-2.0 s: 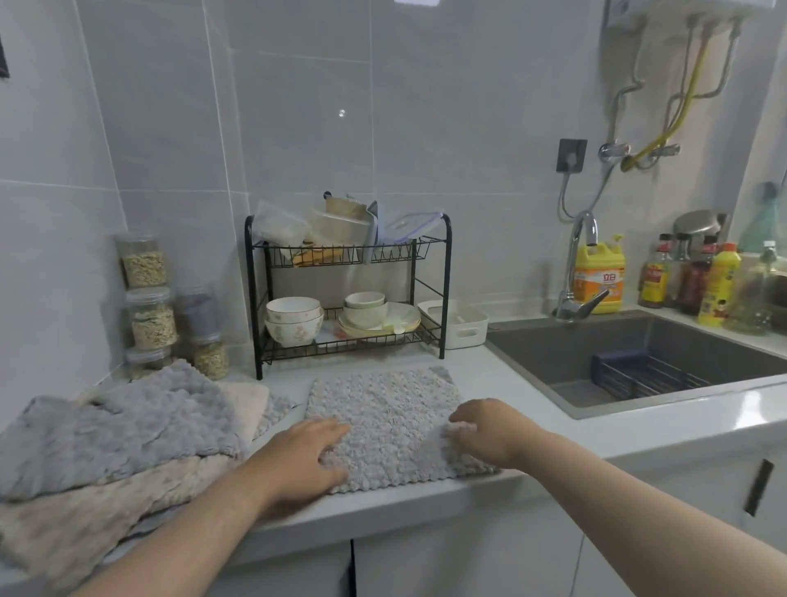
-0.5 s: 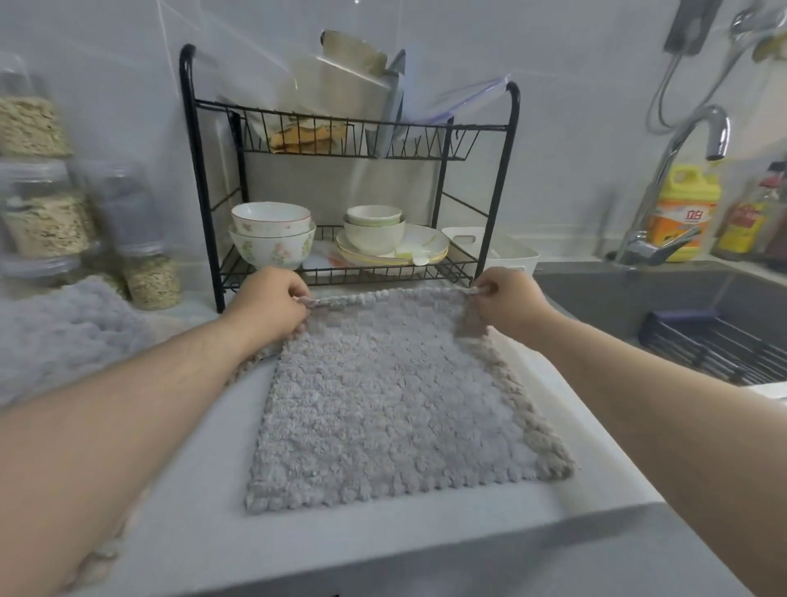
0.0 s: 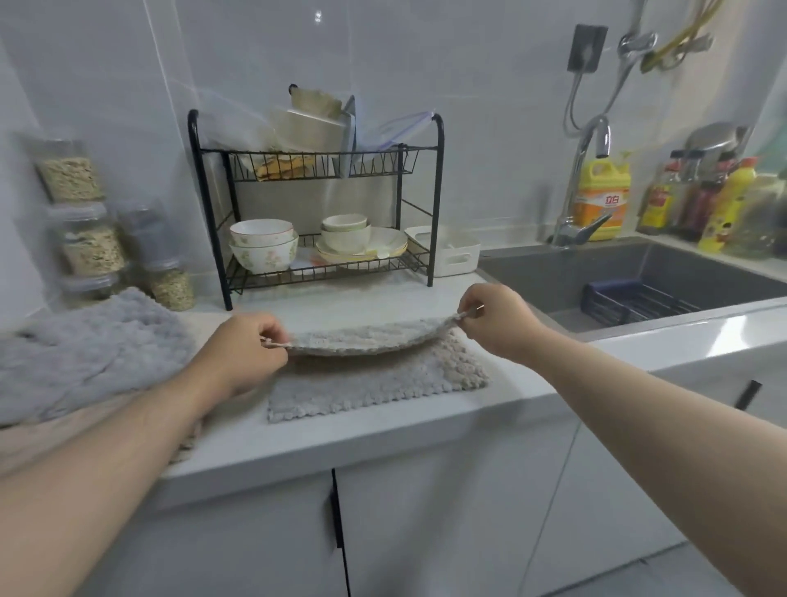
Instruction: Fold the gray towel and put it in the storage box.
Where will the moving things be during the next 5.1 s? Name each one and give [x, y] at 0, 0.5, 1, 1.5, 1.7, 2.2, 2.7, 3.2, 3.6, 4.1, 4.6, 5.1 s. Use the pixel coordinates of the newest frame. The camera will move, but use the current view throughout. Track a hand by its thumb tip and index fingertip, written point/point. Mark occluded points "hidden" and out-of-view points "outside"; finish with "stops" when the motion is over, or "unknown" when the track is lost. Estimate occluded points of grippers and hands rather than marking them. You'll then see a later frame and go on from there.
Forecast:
gray towel: [375, 363] [374, 370] [378, 368] [379, 370] [394, 367] [418, 359] [425, 353] [405, 346] [398, 341] [380, 361] [353, 342] [362, 338]
left hand: [279, 353]/[288, 350] [277, 416]/[283, 415] [303, 408]/[298, 393] [312, 393]/[309, 380] [364, 374]/[362, 346] [411, 396]/[384, 343] [269, 360]/[262, 372] [258, 367]/[255, 376] [257, 368]/[256, 375] [317, 347]/[297, 328] [338, 346]/[337, 329] [333, 342]/[338, 322]
right hand: [470, 317]/[461, 318] [487, 372]/[480, 374] [474, 344]/[484, 344] [458, 352]/[466, 354] [463, 352]/[484, 348] [479, 326]/[480, 318] [471, 269]/[469, 268] [357, 366]/[350, 366] [339, 367]/[350, 376] [403, 359]/[417, 350] [381, 303]/[381, 332] [394, 340]/[387, 317]

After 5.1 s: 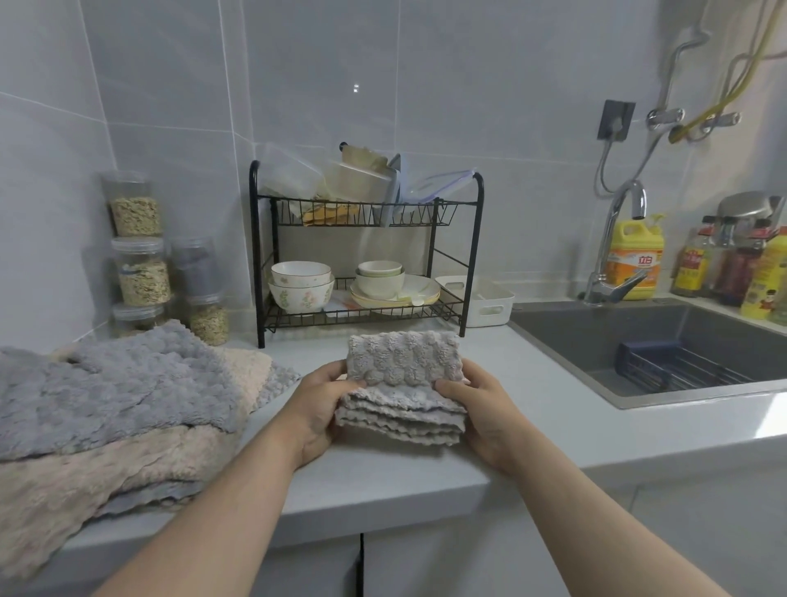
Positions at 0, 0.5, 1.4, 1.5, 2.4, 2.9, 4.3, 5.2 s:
gray towel: [402, 386] [398, 399] [402, 390] [402, 390] [405, 399] [700, 178] outside outside
left hand: [371, 388]/[377, 368] [343, 363]/[360, 385] [368, 384]/[354, 363] [368, 384]/[355, 363] [375, 394]/[373, 380] [646, 163]/[633, 166] outside outside
right hand: [434, 391]/[427, 366] [443, 369]/[430, 381] [435, 394]/[435, 366] [434, 393]/[435, 364] [443, 396]/[440, 371] [772, 183]/[754, 189] outside outside

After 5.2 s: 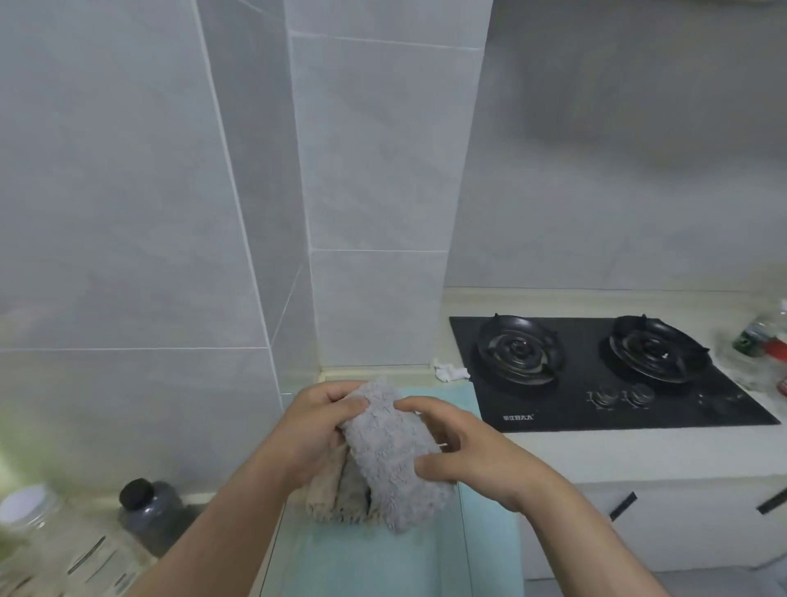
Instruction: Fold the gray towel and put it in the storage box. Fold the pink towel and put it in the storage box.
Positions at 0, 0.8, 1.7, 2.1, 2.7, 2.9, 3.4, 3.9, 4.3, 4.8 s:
gray towel: [393, 458] [417, 458] [405, 481] [408, 488] [418, 492] [418, 492] [418, 492] [418, 492] hidden hidden
left hand: [367, 402]/[387, 395] [333, 472]/[342, 461] [301, 473]/[314, 478] [297, 469]/[312, 477] [286, 429]/[299, 415] [227, 427]/[243, 407] outside unknown
right hand: [416, 463]/[394, 403] [423, 489]/[421, 433] [390, 447]/[387, 457] [403, 452]/[400, 460] [371, 410]/[368, 403] [338, 415]/[342, 384] [290, 510]/[265, 480] unknown

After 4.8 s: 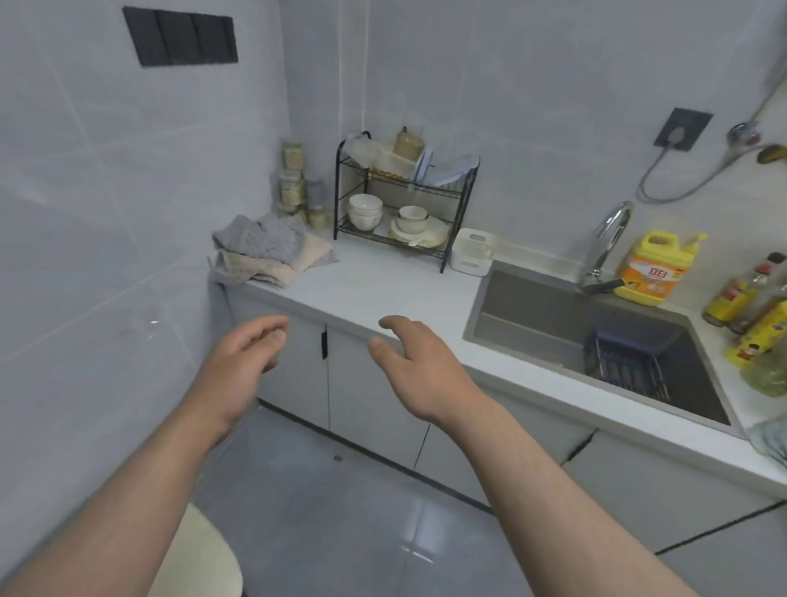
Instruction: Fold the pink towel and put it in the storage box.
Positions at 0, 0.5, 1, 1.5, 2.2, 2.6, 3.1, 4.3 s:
gray towel: [261, 238] [261, 238] [261, 238] [261, 238] [277, 252] [271, 244] [256, 224] [338, 279]
left hand: [289, 334]/[296, 319] [247, 275]/[254, 266] [246, 218]/[251, 212] [247, 172]/[251, 175] [292, 228]/[306, 225] [284, 219]/[286, 218] [249, 174]/[251, 174] [314, 280]/[311, 279]
right hand: [375, 334]/[379, 314] [316, 272]/[319, 265] [308, 217]/[311, 215] [296, 200]/[302, 200] [297, 242]/[301, 245] [293, 240]/[296, 240] [306, 213]/[308, 221] [377, 301]/[377, 299]

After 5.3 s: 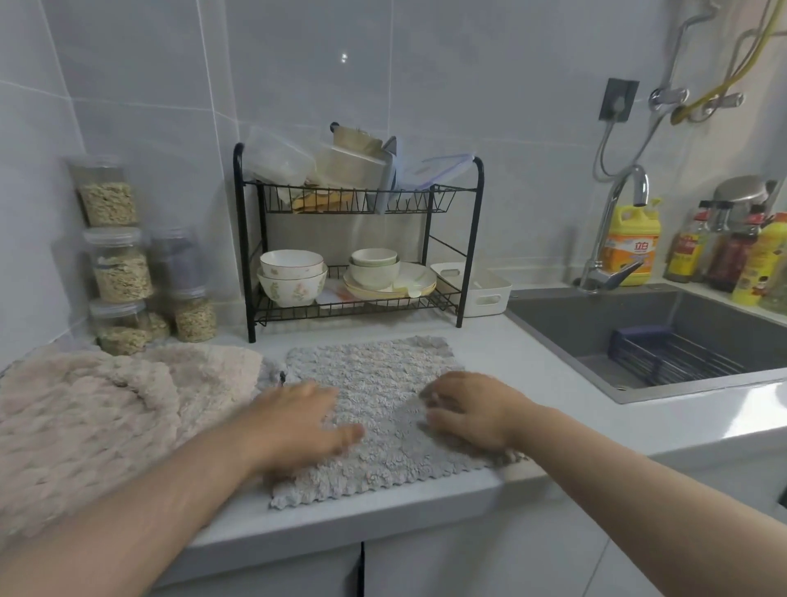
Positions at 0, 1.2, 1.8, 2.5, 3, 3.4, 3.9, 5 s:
gray towel: [381, 416] [389, 422] [391, 449] [401, 446] [437, 430] [455, 426] [460, 422] [376, 435]
left hand: [365, 429]/[339, 383] [291, 389]/[288, 401] [281, 487]/[264, 499] [299, 464]/[280, 477] [399, 430]/[395, 424] [442, 457]/[416, 395] [430, 410]/[403, 375] [267, 410]/[277, 410]
right hand: [423, 408]/[424, 390] [479, 367]/[477, 373] [514, 458]/[522, 473] [481, 413]/[495, 414] [488, 402]/[489, 397] [509, 388]/[507, 384] [519, 350]/[512, 315] [389, 391]/[390, 395]

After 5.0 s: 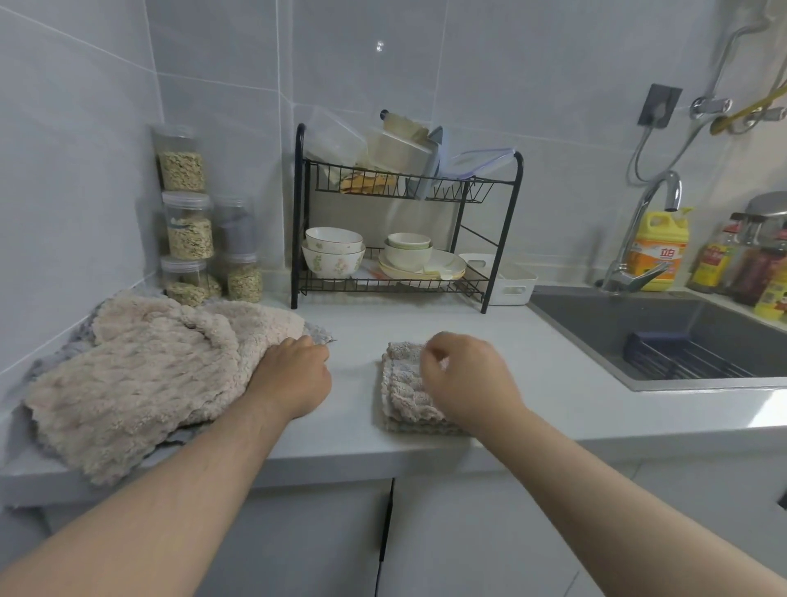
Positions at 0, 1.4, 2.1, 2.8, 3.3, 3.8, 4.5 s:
gray towel: [416, 388] [422, 366] [426, 366] [430, 365] [427, 364] [426, 369] [618, 168]
left hand: [314, 364]/[320, 366] [394, 356]/[397, 343] [366, 329]/[387, 346] [402, 363]/[387, 335] [401, 358]/[382, 331] [404, 376]/[391, 361] [554, 166]/[548, 159]
right hand: [430, 350]/[429, 356] [447, 368]/[452, 360] [468, 355]/[455, 359] [456, 367]/[463, 350] [455, 362]/[459, 344] [460, 380]/[459, 344] [682, 170]/[657, 169]

